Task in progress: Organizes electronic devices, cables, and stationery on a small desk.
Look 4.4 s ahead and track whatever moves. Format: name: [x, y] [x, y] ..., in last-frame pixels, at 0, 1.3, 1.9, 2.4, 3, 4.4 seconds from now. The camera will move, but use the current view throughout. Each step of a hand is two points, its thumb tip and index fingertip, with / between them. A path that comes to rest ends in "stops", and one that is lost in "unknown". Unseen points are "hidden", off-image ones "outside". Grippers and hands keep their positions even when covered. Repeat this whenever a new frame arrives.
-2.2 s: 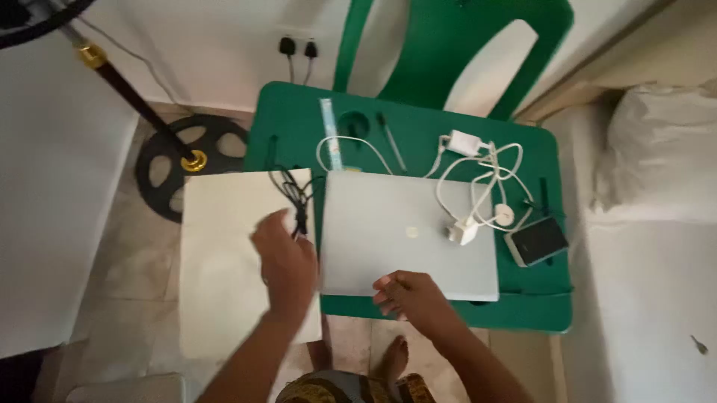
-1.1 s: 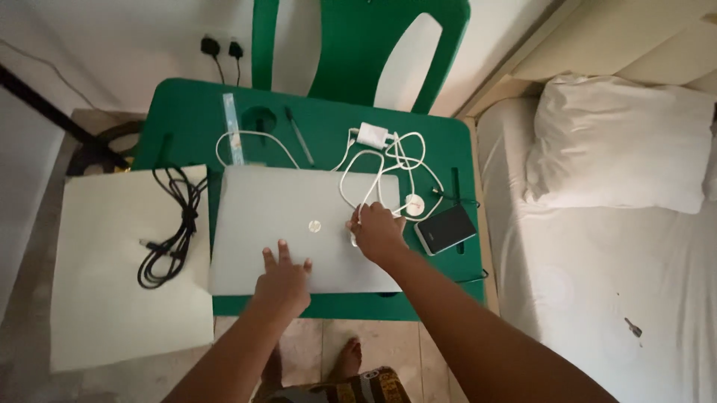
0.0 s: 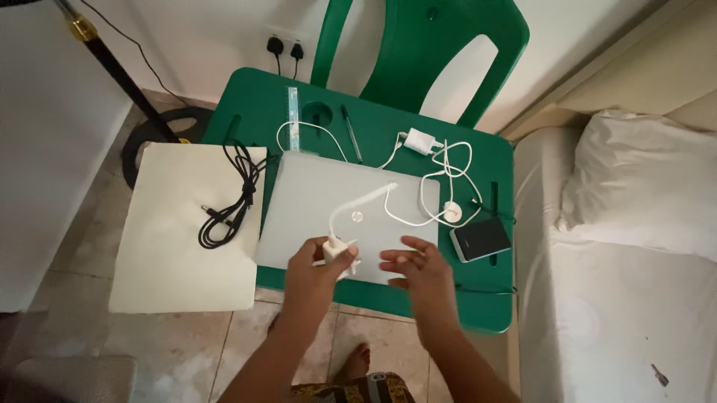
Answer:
white charger with thick long cable: [339, 253] [241, 126] [282, 196] [297, 189] [333, 184] [320, 217]
left hand: [354, 247]/[339, 245] [220, 95]/[254, 103] [301, 209]/[300, 194] [319, 202]/[311, 184] [344, 179]/[340, 181] [323, 195]/[335, 219]
right hand: [398, 252]/[400, 239] [378, 218]/[367, 220] [364, 162]/[355, 173] [399, 136]/[387, 140] [394, 154]/[385, 154] [467, 167]/[456, 174]

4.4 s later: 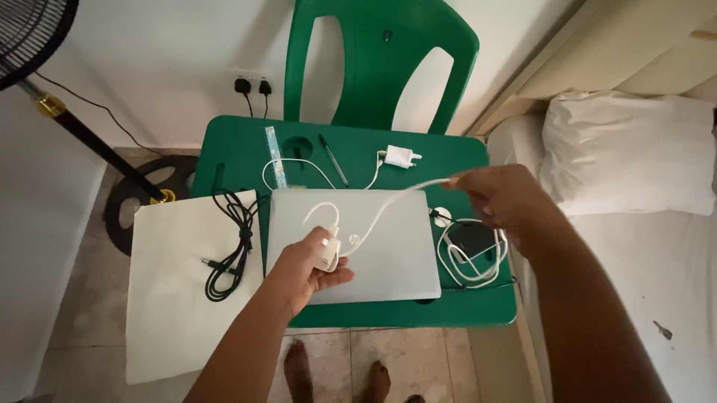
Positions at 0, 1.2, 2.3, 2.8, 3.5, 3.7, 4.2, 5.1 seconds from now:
white charger with thick long cable: [327, 252] [385, 255] [362, 199] [399, 214] [448, 241] [447, 207] [340, 203] [428, 246]
left hand: [325, 228]/[339, 247] [406, 278]/[395, 246] [373, 206]/[352, 207] [410, 231]/[393, 215] [452, 264]/[445, 244] [457, 236]/[448, 203] [355, 203]/[334, 202] [434, 270]/[434, 236]
right hand: [458, 183]/[449, 190] [377, 206]/[371, 211] [395, 216]/[400, 231] [420, 225]/[423, 229] [438, 213]/[446, 212] [438, 195]/[429, 196] [430, 228]/[427, 244] [429, 200]/[433, 207]

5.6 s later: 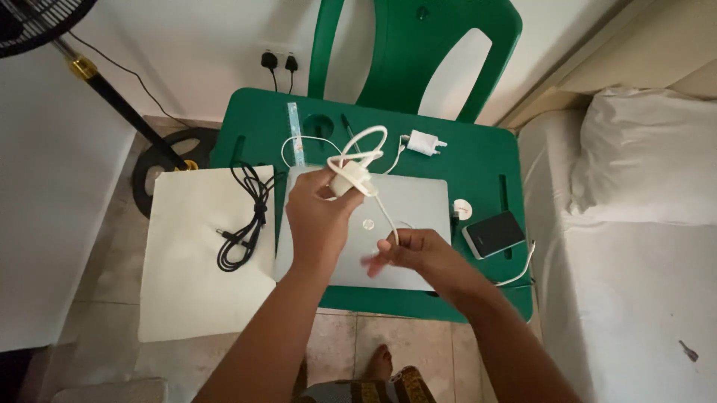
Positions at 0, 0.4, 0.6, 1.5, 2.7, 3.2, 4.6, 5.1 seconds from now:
white charger with thick long cable: [352, 177] [351, 197] [361, 201] [391, 202] [415, 219] [408, 228] [401, 245] [424, 242]
left hand: [365, 189]/[347, 165] [363, 209]/[349, 209] [375, 211]/[362, 215] [391, 204]/[405, 208] [398, 214]/[404, 233] [399, 220]/[395, 213] [399, 260]/[407, 232] [422, 247]/[420, 221]
right hand: [380, 245]/[377, 263] [368, 254]/[361, 239] [372, 252]/[366, 234] [420, 251]/[418, 278] [392, 249]/[400, 280] [392, 246]/[394, 260] [426, 241]/[427, 248] [442, 213]/[445, 222]

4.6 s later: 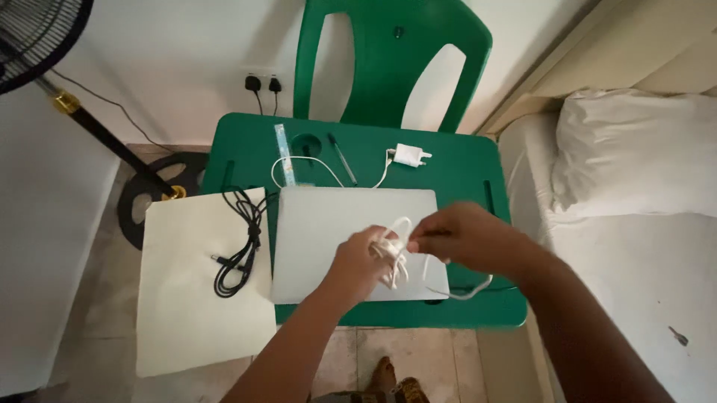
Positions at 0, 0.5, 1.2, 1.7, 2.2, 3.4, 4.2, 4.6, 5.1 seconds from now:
white charger with thick long cable: [390, 252] [412, 248] [350, 210] [401, 240] [368, 218] [358, 243] [342, 252] [264, 250] [203, 240]
left hand: [389, 267]/[395, 239] [410, 253]/[407, 227] [357, 222]/[346, 202] [393, 252]/[398, 224] [372, 233]/[357, 213] [367, 253]/[354, 234] [340, 265]/[341, 234] [282, 251]/[270, 230] [218, 236]/[200, 227]
right hand: [413, 247]/[416, 253] [427, 218]/[431, 227] [377, 292]/[371, 298] [424, 195]/[428, 202] [379, 259]/[372, 265] [371, 251]/[383, 233] [347, 225]/[355, 228] [263, 218]/[269, 228] [219, 198]/[230, 210]

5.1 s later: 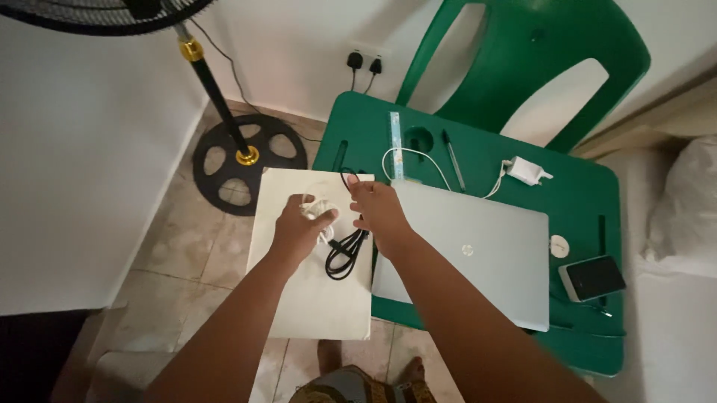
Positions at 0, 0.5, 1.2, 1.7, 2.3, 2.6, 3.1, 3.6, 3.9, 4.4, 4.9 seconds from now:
white charger with thick long cable: [318, 214] [334, 199] [355, 199] stops
black power bank: [592, 278] [592, 278] [592, 278] [595, 268] [599, 259] [459, 257] [320, 253] [335, 241] stops
silver HP laptop: [465, 252] [465, 252] [465, 252] [465, 252] [465, 252] [465, 252] [465, 252] [465, 252] [470, 249] [473, 248] [496, 258]
large cream paper pad: [310, 253] [310, 253] [310, 253] [310, 253] [310, 253] [310, 253] [321, 246] [327, 245] [321, 245] [322, 246] [327, 242]
bundled black cable: [348, 237] [348, 237] [348, 237] [348, 237] [348, 237] [348, 237] [348, 237] [377, 195] stops
left hand: [336, 213]/[314, 200] [355, 211]/[315, 182] [460, 282]/[470, 249] [543, 357]/[542, 342] [468, 276]/[467, 268] [314, 248]/[292, 228] [287, 255]/[272, 246] [312, 240]/[276, 236] [310, 240]/[274, 233] [311, 241]/[278, 230] [319, 241]/[279, 225]
right hand: [351, 178]/[352, 190] [393, 197]/[388, 211] [519, 256]/[506, 257] [564, 248]/[619, 284] [593, 255]/[588, 255] [452, 290]/[446, 268] [302, 285]/[340, 245] [348, 247]/[362, 230] [392, 213]/[401, 187] [389, 213]/[397, 182] [411, 226]/[418, 192]

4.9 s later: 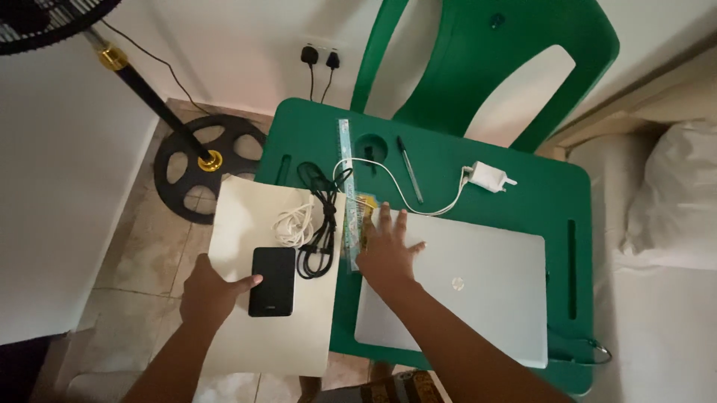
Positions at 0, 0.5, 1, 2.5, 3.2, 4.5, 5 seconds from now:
white charger with thin cable: [487, 177] [487, 177] [487, 177] [484, 288] outside [451, 293] [457, 271]
left hand: [261, 280]/[216, 264] [268, 277]/[232, 257] [309, 298]/[270, 267] [542, 341]/[485, 281] outside [495, 328]/[471, 313] [480, 279]/[469, 280]
right hand: [364, 255]/[370, 215] [367, 254]/[374, 218] [469, 272]/[478, 251] [517, 345]/[516, 297] [497, 229]/[485, 198] [492, 377]/[479, 359] [510, 386]/[483, 396]

